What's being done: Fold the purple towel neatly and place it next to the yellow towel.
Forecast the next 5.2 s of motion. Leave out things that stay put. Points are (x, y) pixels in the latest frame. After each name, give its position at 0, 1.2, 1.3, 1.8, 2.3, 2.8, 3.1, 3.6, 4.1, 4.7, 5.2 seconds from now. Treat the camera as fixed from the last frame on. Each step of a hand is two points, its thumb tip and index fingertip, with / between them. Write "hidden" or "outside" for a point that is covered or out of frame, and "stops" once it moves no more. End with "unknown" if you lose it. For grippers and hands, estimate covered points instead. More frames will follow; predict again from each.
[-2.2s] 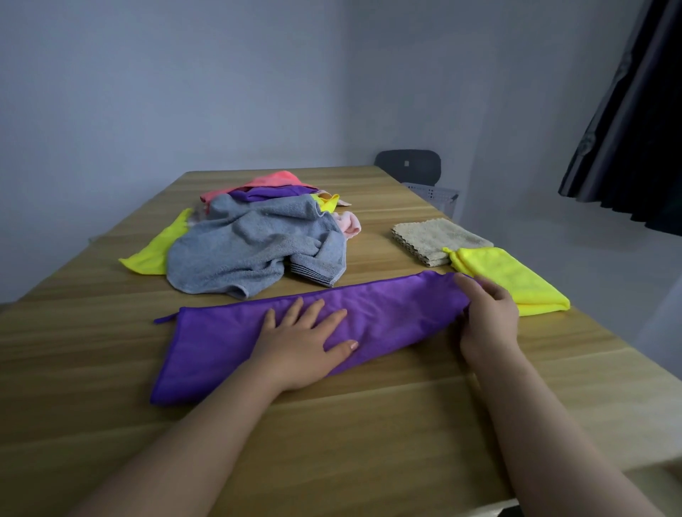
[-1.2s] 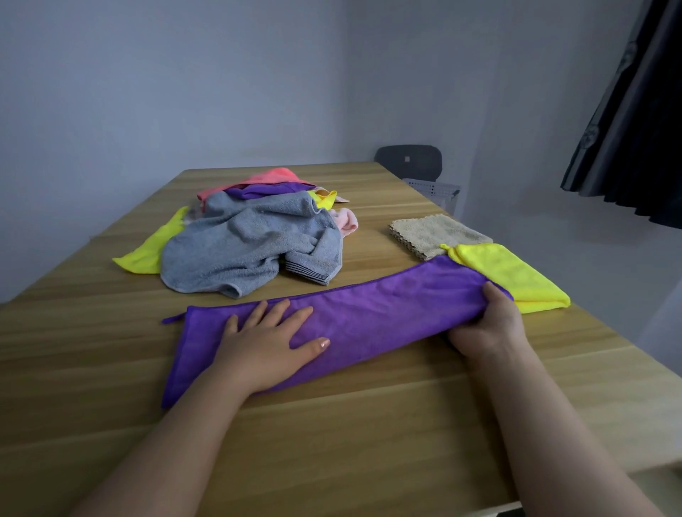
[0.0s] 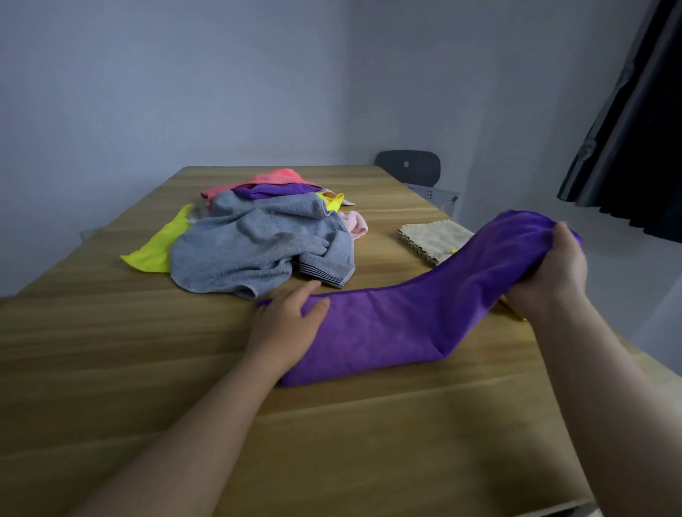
purple towel: (421, 314) (367, 313) (366, 317) (347, 324) (402, 308) (406, 315) (401, 320) (409, 324) (412, 321) (405, 331) (401, 328)
left hand: (326, 294)/(323, 275) (271, 289)/(288, 280) (276, 287)/(282, 267) (306, 298)/(301, 293) (360, 302)/(354, 273) (367, 315)/(365, 286) (362, 275)/(372, 257) (381, 288)/(392, 288) (390, 283)/(402, 272) (396, 289)/(389, 283) (351, 294)/(344, 303)
right hand: (549, 214)/(521, 220) (288, 342)/(289, 305) (281, 369)/(285, 318) (393, 350)/(391, 298) (483, 336)/(471, 327) (461, 327)/(459, 337) (441, 293)/(448, 276) (431, 299)/(438, 286) (440, 291)/(458, 268) (416, 307)/(436, 284) (433, 291)/(439, 288)

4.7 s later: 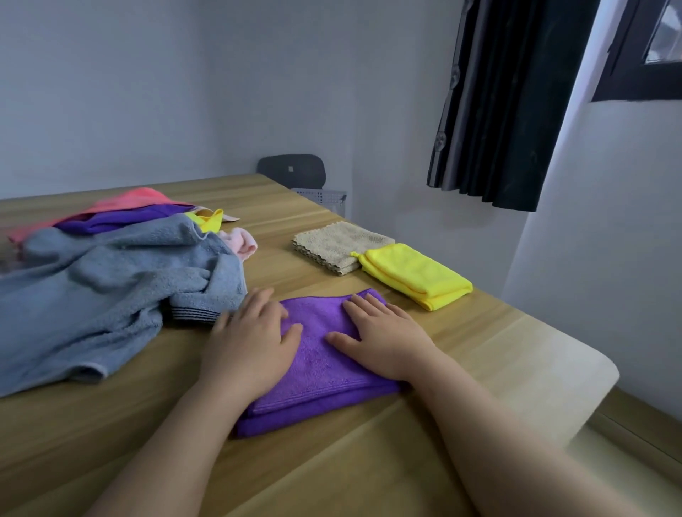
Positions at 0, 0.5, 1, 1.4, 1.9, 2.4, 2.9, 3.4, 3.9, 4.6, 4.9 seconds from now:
purple towel: (318, 360) (311, 361) (333, 336) (331, 349) (339, 341) (283, 359) (285, 347) (276, 358) (287, 357) (301, 275) (301, 262)
left hand: (298, 316)/(289, 308) (244, 334)/(238, 350) (244, 307)/(251, 337) (306, 308)/(297, 291) (357, 381)/(322, 310) (235, 287)/(263, 297) (247, 319)/(258, 292) (302, 388)/(306, 326) (321, 339)/(302, 301) (312, 255)/(298, 245) (308, 244)/(303, 239)
right hand: (323, 330)/(340, 296) (337, 311)/(343, 304) (275, 351)/(275, 348) (377, 314)/(394, 305) (385, 304)/(391, 312) (267, 326)/(273, 321) (329, 308)/(315, 295) (360, 308)/(346, 289) (363, 292)/(349, 281) (386, 271)/(394, 260) (389, 272)/(390, 263)

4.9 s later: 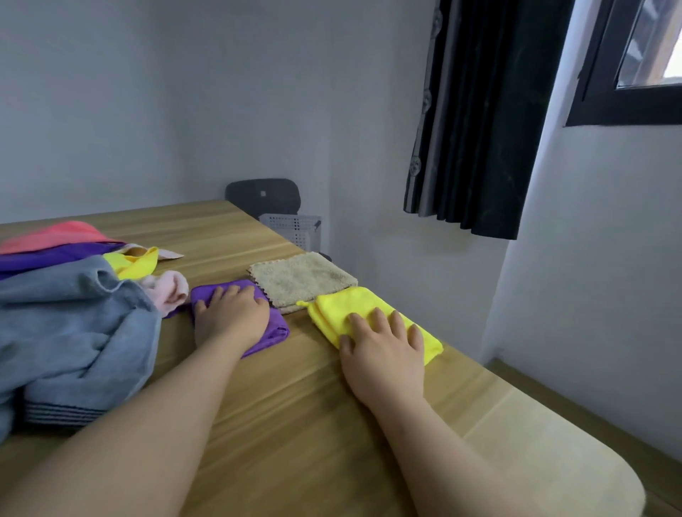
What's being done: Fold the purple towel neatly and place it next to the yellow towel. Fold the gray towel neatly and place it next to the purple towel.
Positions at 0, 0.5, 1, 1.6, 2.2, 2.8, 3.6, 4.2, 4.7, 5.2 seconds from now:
gray towel: (69, 336) (69, 336) (32, 345) (127, 347) (146, 343) (216, 350) (181, 383) (198, 416) (189, 459) (117, 422)
left hand: (251, 291)/(249, 283) (190, 354)/(207, 338) (99, 419)/(91, 384) (96, 479)/(95, 423) (7, 389)/(19, 388) (104, 431)/(135, 358) outside outside/(33, 381) (52, 400)/(64, 326) unknown
right hand: (343, 329)/(348, 315) (280, 385)/(281, 366) (239, 400)/(240, 378) (207, 450)/(218, 400) outside/(168, 387) (225, 379)/(194, 376) (128, 513)/(135, 429) (142, 425)/(153, 404) outside/(32, 499) outside/(111, 372)

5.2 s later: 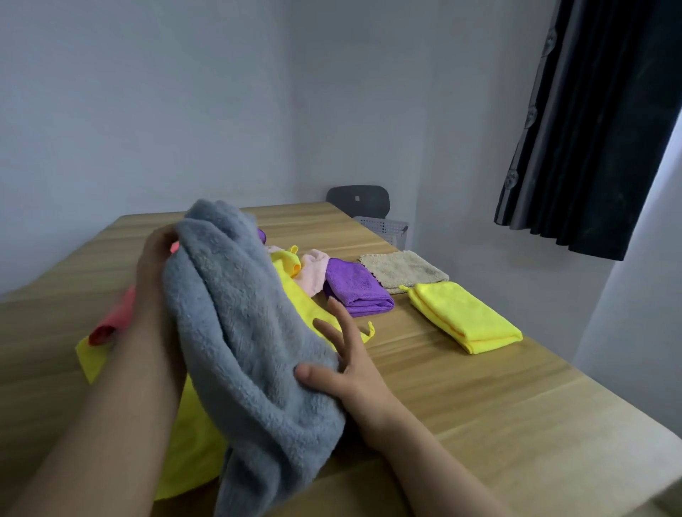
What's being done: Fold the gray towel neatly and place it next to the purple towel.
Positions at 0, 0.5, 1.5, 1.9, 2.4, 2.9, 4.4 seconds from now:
gray towel: (254, 357) (346, 350) (292, 339) (295, 340) (321, 385) (302, 368) (284, 334)
coral pink towel: (119, 314) (119, 314) (182, 258) (195, 253) (185, 257) stops
yellow towel: (195, 426) (195, 426) (247, 286) (251, 287) (243, 302) stops
dark purple towel: (261, 236) (261, 236) (241, 253) (251, 247) stops
fluffy whitish cloth: (153, 298) (153, 298) (162, 297) (176, 292) (160, 299) (160, 299) hidden
right hand: (294, 385)/(318, 296) (376, 357)/(379, 361) (322, 314)/(343, 307) (326, 313)/(344, 306) (339, 342)/(348, 320) (295, 386)/(303, 342) (358, 353)/(365, 368)

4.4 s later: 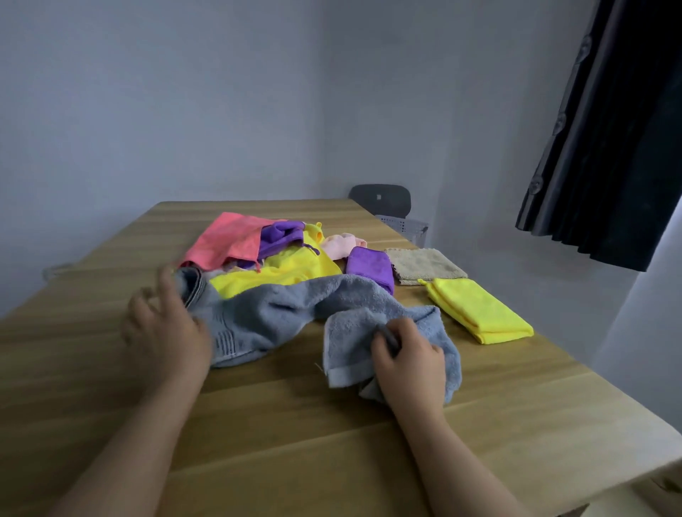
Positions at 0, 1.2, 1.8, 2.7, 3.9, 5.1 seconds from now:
gray towel: (314, 309) (336, 351) (346, 382) (353, 371) (318, 413) (302, 401)
left hand: (192, 314)/(164, 276) (351, 353)/(340, 339) (298, 312)/(301, 313) (359, 344)/(358, 324) (327, 362)/(312, 337) (240, 355)/(252, 343)
right hand: (380, 330)/(385, 344) (406, 378)/(418, 387) (484, 341)/(464, 334) (437, 348)/(431, 328) (388, 365)/(397, 340) (356, 346)/(362, 328)

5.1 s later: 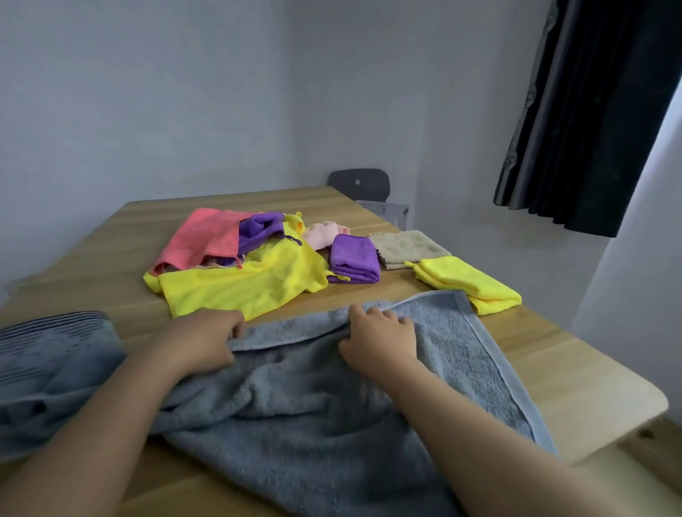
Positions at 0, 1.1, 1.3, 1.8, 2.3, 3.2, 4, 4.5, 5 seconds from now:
gray towel: (298, 394) (265, 360) (271, 360) (286, 336) (328, 339) (336, 350) (353, 360) (347, 356) (324, 343)
left hand: (230, 355)/(241, 341) (193, 246)/(202, 245) (226, 275)/(224, 247) (180, 339)/(173, 333) (206, 407)/(216, 345) (112, 337)/(121, 319) (156, 321)/(139, 289) (129, 310)/(101, 301) (182, 358)/(178, 348)
right hand: (348, 334)/(352, 315) (308, 299)/(311, 265) (312, 300)/(313, 279) (199, 416)/(217, 373) (278, 343)/(282, 356) (278, 343)/(280, 355) (271, 352)/(270, 352) (270, 353)/(269, 356) (266, 354)/(264, 354)

